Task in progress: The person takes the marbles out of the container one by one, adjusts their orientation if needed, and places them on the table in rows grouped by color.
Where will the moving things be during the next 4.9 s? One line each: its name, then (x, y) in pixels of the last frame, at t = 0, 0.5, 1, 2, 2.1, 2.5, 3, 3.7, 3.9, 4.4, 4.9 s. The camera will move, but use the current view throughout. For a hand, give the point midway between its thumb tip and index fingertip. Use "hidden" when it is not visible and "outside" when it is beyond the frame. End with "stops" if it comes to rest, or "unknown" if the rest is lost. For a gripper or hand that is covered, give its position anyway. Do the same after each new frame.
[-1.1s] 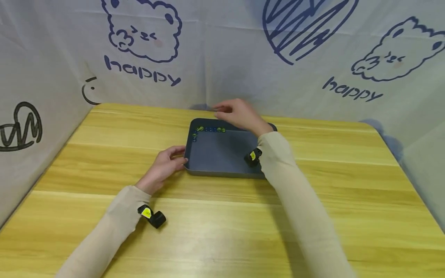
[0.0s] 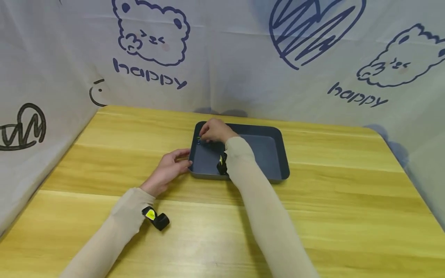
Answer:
dark green glass marble: (199, 141) hidden hidden (200, 139) (200, 136) (206, 120) (206, 134) (202, 183) (202, 192) (197, 199) (199, 197)
right hand: (201, 138) (199, 140) (199, 142) (200, 138) (200, 134) (206, 122) (207, 135) (203, 183) (202, 191) (198, 197) (199, 196)

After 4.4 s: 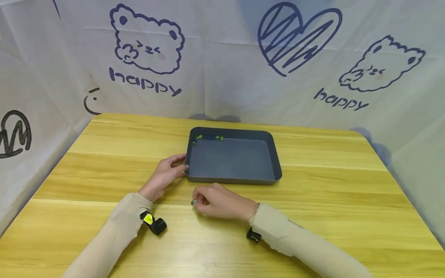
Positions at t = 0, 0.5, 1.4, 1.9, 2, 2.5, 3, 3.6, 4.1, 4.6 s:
right hand: (195, 200) (195, 200) (195, 200) (196, 201) (195, 201) (195, 200) (195, 201) (194, 199) (196, 195) (208, 134)

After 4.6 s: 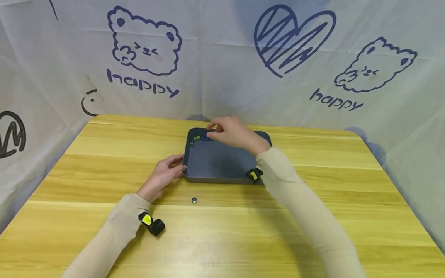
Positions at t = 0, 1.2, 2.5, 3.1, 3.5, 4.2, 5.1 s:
dark green glass marble: (193, 141) hidden (198, 121) (194, 131) (200, 152) (209, 193) (215, 201)
right hand: (205, 135) (193, 137) (197, 124) (195, 132) (201, 153) (210, 190) (213, 199)

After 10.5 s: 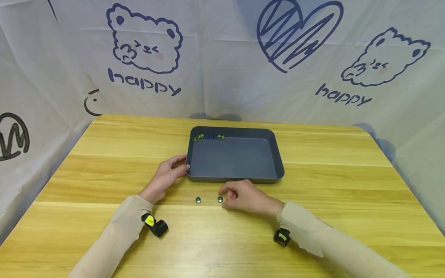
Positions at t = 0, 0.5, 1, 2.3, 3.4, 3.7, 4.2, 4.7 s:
blue glass marble: (211, 137) (211, 137) (211, 137) (209, 138) (216, 147) (227, 165) (242, 189) (243, 201)
right hand: (219, 196) (220, 160) (219, 132) (208, 136) (214, 147) (225, 165) (238, 187) (241, 198)

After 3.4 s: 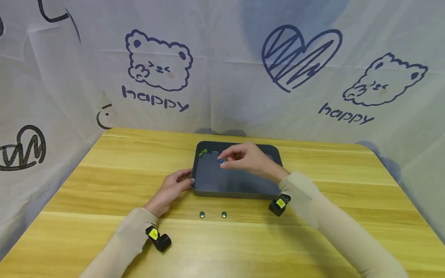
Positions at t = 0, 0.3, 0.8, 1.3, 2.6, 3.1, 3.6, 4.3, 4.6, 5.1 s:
blue glass marble: (222, 161) (232, 180) (247, 205) (247, 217) stops
right hand: (220, 162) (230, 180) (243, 202) (245, 214) (244, 217) (244, 216) (245, 216) (250, 177) (242, 149) (229, 137)

